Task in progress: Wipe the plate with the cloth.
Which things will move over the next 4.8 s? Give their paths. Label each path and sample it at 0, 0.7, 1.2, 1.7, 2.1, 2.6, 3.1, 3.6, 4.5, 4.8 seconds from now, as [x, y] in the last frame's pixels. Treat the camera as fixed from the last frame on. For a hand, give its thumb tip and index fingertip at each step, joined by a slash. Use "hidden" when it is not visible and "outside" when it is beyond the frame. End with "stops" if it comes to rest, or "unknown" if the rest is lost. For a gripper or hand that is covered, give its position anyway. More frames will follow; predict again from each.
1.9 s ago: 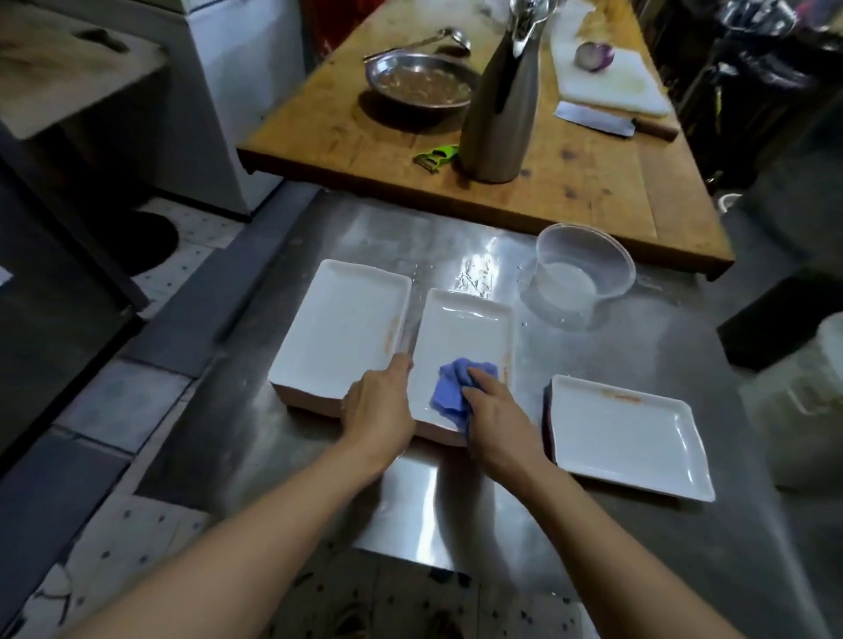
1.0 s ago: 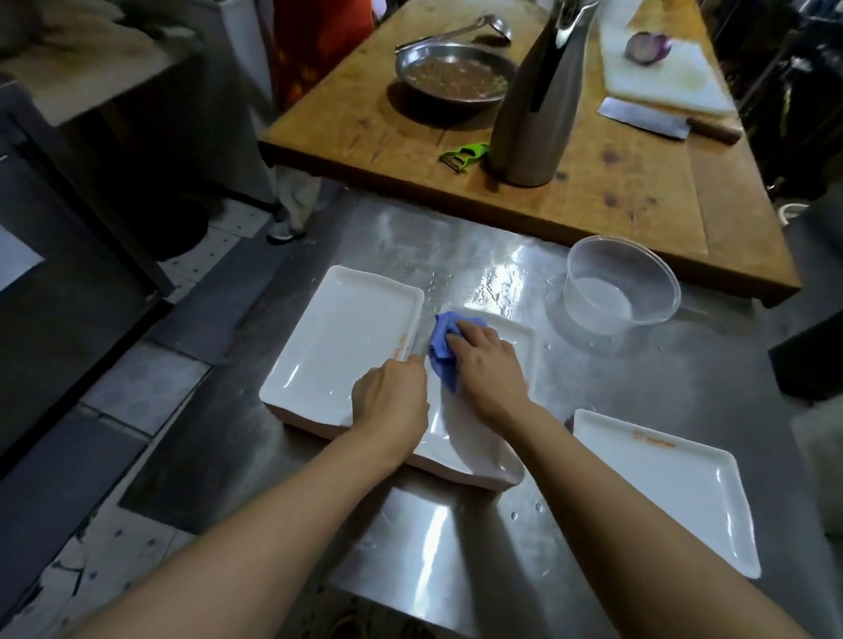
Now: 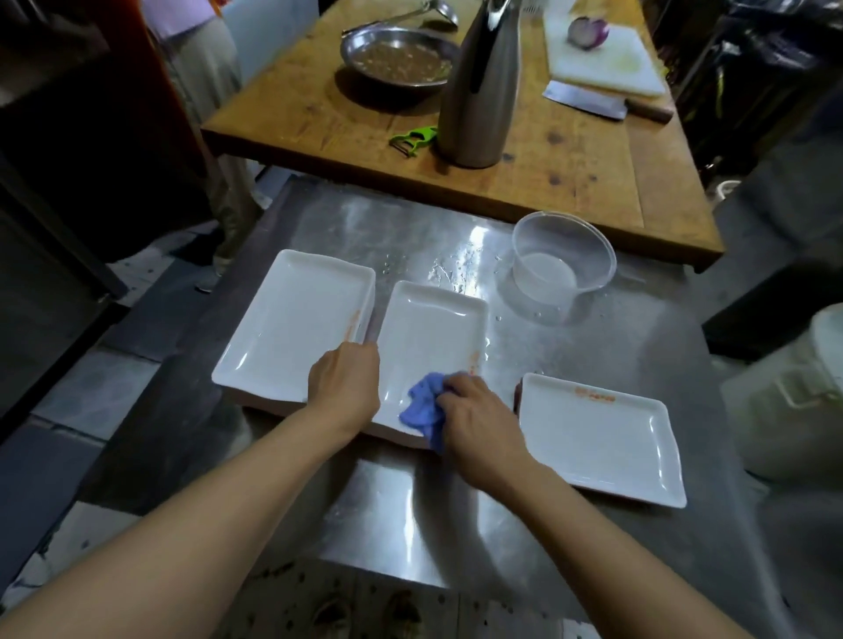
blue cloth: [425, 404] [435, 413] [453, 316] [408, 410] [478, 395] [521, 351] [567, 339] [621, 342] [511, 181] [488, 254]
white rectangular plate with red underside: [428, 358] [428, 358] [424, 362] [430, 358] [429, 355] [440, 327] [478, 278] [517, 311] [519, 365] [515, 363]
left hand: [359, 371]/[363, 353] [356, 381]/[357, 372] [355, 380]/[358, 369] [357, 373]/[357, 362] [360, 377]/[360, 365] [363, 332]/[367, 325] [391, 216]/[407, 260] [450, 234]/[492, 261] [486, 279]/[490, 297] [471, 296]/[505, 284]
right hand: [430, 411]/[436, 403] [442, 436]/[435, 424] [459, 327]/[456, 319] [423, 417]/[413, 413] [487, 403]/[487, 402] [551, 370]/[524, 354] [570, 306]/[549, 298] [620, 298]/[597, 296] [536, 222]/[509, 152] [492, 303]/[465, 245]

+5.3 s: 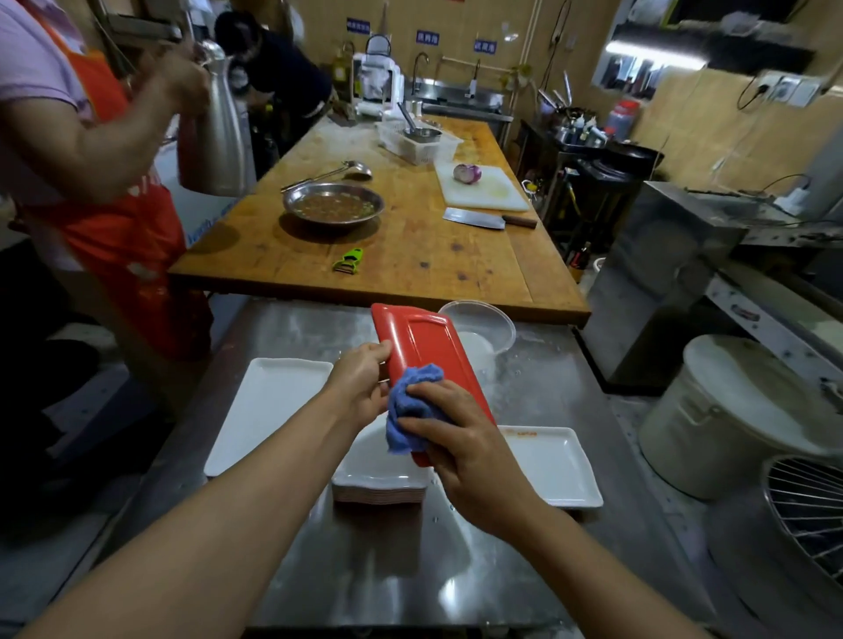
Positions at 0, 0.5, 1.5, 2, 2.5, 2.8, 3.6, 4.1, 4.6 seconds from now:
blue cloth: [412, 403] [476, 397] [465, 346] [536, 413] [571, 458] [567, 485] [648, 490] [633, 485] [515, 452]
white rectangular plate with red underside: [432, 375] [418, 374] [452, 430] [490, 413] [523, 411] [531, 400] [534, 460] stops
left hand: [389, 343]/[398, 350] [370, 343]/[382, 344] [418, 377]/[420, 383] [454, 374]/[462, 374] [504, 385]/[510, 390] [530, 382]/[532, 386] [574, 481]/[574, 477] [552, 492]/[553, 492] [446, 462]/[434, 430]
right hand: [420, 439]/[400, 414] [483, 413]/[468, 378] [477, 338]/[465, 315] [547, 421]/[537, 384] [573, 467]/[568, 426] [591, 488]/[570, 472] [663, 481]/[651, 465] [647, 475]/[635, 457] [529, 447]/[516, 433]

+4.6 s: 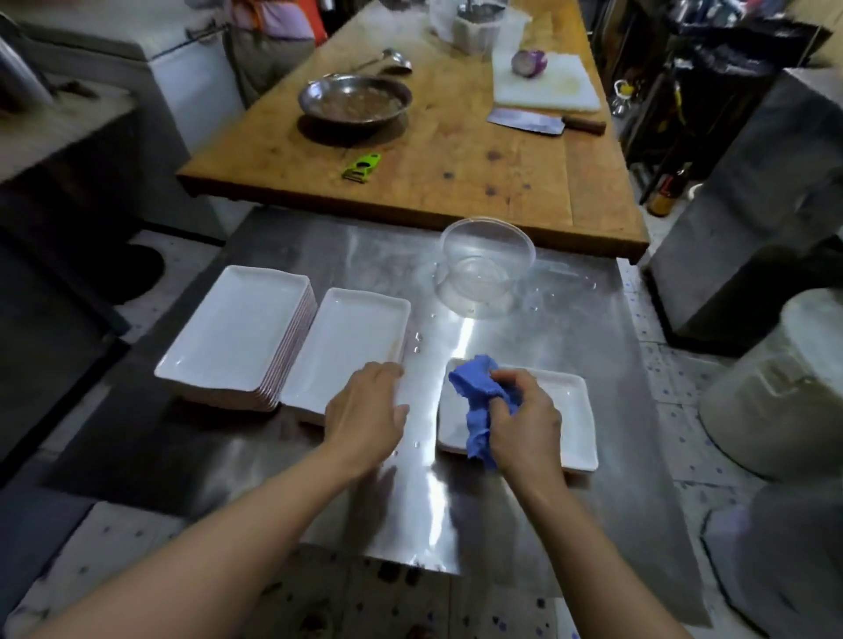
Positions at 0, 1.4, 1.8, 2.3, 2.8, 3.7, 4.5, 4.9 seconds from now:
blue cloth: [479, 399] [339, 310] [389, 310] [358, 378] [353, 322] [390, 329] [415, 372] [411, 308]
white rectangular plate with red underside: [346, 350] [352, 358] [357, 354] [355, 353] [355, 357] [355, 356] [353, 342] [353, 314]
left hand: [404, 398]/[399, 362] [297, 354]/[312, 330] [299, 359]/[312, 351] [302, 355]/[314, 344] [307, 363]/[316, 340] [298, 367]/[318, 350] [296, 344]/[305, 310] [278, 306]/[306, 286]
right hand: [499, 396]/[483, 377] [335, 327]/[334, 313] [387, 324]/[392, 317] [351, 392]/[347, 389] [353, 337]/[350, 324] [389, 339]/[391, 333] [442, 393]/[407, 393] [425, 347]/[412, 298]

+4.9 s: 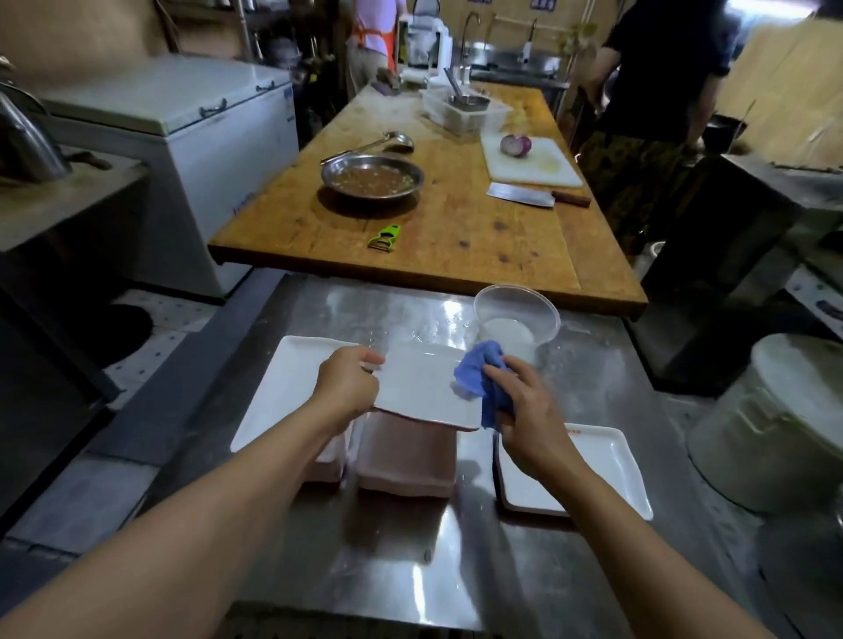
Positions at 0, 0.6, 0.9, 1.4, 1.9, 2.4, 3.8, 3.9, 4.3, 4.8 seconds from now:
blue cloth: [483, 377] [519, 390] [527, 384] [501, 296] [439, 320] [495, 292] [463, 320] [458, 295] [452, 341] [469, 379]
white rectangular plate with red underside: [424, 383] [460, 349] [465, 344] [464, 376] [464, 384] [462, 381] [476, 364] [478, 362] [460, 353] [485, 327]
left hand: [359, 380]/[380, 359] [373, 316]/[402, 343] [418, 331]/[425, 336] [430, 358]/[433, 353] [437, 363]/[449, 351] [432, 365]/[432, 363] [440, 347]/[444, 340] [443, 346]/[446, 340] [440, 349]/[441, 333] [440, 331]/[451, 331]
right hand: [500, 412]/[484, 368] [511, 357]/[499, 355] [525, 348]/[504, 348] [529, 318]/[506, 278] [446, 354]/[431, 325] [504, 312]/[493, 287] [480, 350]/[463, 305] [472, 320]/[459, 279] [461, 378]/[443, 342] [479, 404]/[457, 388]

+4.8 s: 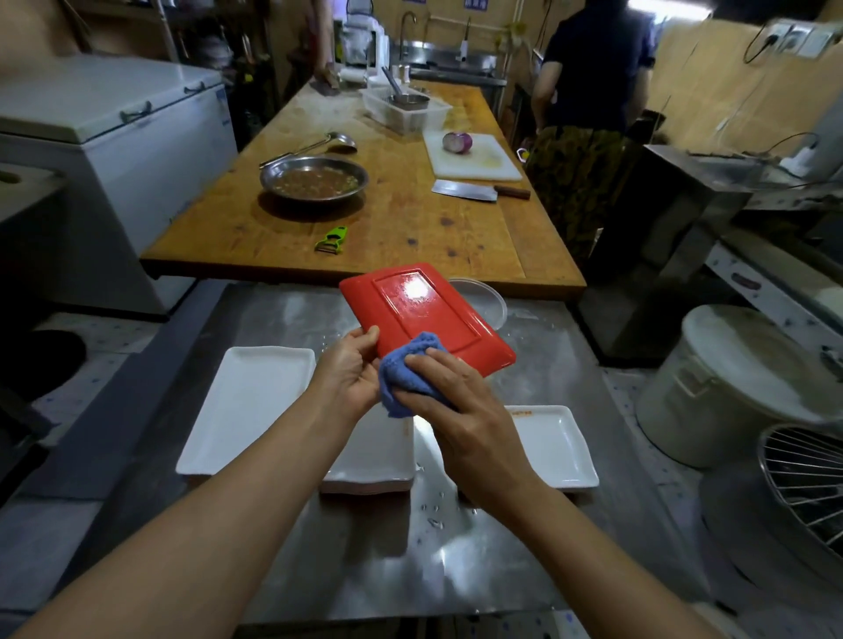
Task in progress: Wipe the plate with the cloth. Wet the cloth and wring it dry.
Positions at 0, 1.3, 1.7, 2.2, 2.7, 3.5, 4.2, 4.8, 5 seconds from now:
blue cloth: [411, 372] [541, 367] [649, 427] [638, 434] [617, 429] [472, 336] [480, 301] [488, 312] [475, 297]
white rectangular plate with red underside: [425, 320] [462, 390] [520, 415] [525, 439] [518, 445] stops
left hand: [384, 328]/[397, 327] [441, 387]/[442, 388] [515, 423]/[532, 416] [535, 461]/[542, 459] [532, 472]/[523, 476] [454, 329]/[463, 327] [460, 302]/[468, 295] [476, 322]/[479, 308] [462, 312]/[462, 301]
right hand: [421, 395]/[401, 381] [554, 368]/[539, 353] [662, 428]/[663, 413] [650, 428]/[644, 418] [627, 420]/[626, 411] [474, 326]/[477, 321] [496, 308]/[491, 289] [492, 302]/[495, 309] [509, 289]/[499, 307]

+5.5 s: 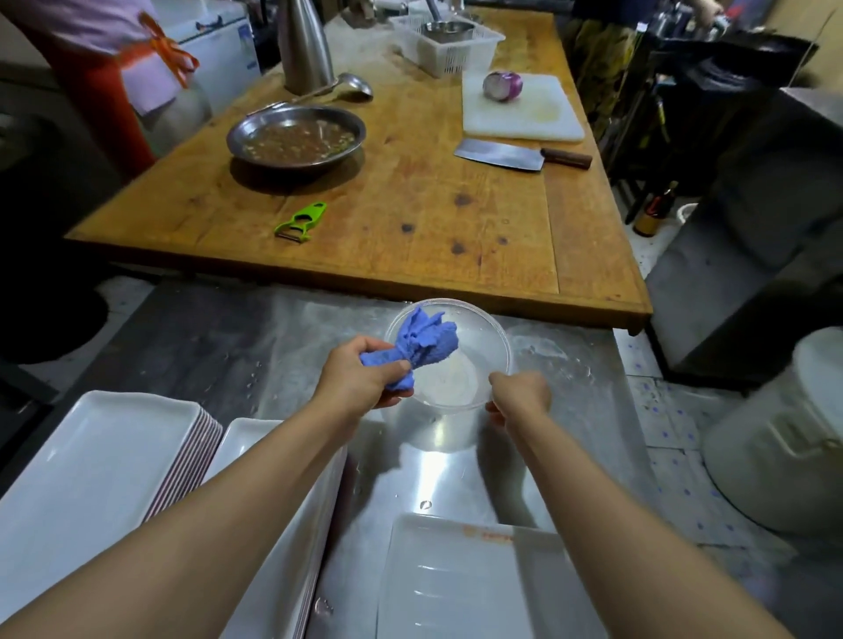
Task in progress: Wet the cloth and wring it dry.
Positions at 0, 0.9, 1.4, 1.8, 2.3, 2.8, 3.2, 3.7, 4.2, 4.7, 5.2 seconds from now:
blue cloth: [418, 344] [463, 385] [500, 421] [514, 417] [510, 403] [503, 413] [501, 409] [492, 396] [500, 405] [504, 419] [500, 415]
clear plastic bowl: [448, 354] [486, 433] stops
left hand: [407, 363]/[396, 354] [438, 403]/[447, 402] [482, 438]/[492, 423] [492, 408]/[493, 390] [500, 418]/[491, 426] [472, 411]/[473, 407] [487, 412]/[475, 408] [481, 392]/[483, 414] [489, 405]/[473, 403] [469, 406]/[478, 406] [462, 402]/[478, 394]
right hand: [492, 381]/[492, 390] [554, 402]/[567, 378] [499, 372]/[516, 409] [507, 390]/[506, 409] [509, 374]/[520, 407] [512, 403]/[511, 415] [514, 401]/[512, 407] [494, 384]/[479, 396] [507, 389]/[510, 411] [511, 426]/[509, 429] [506, 420]/[507, 427]

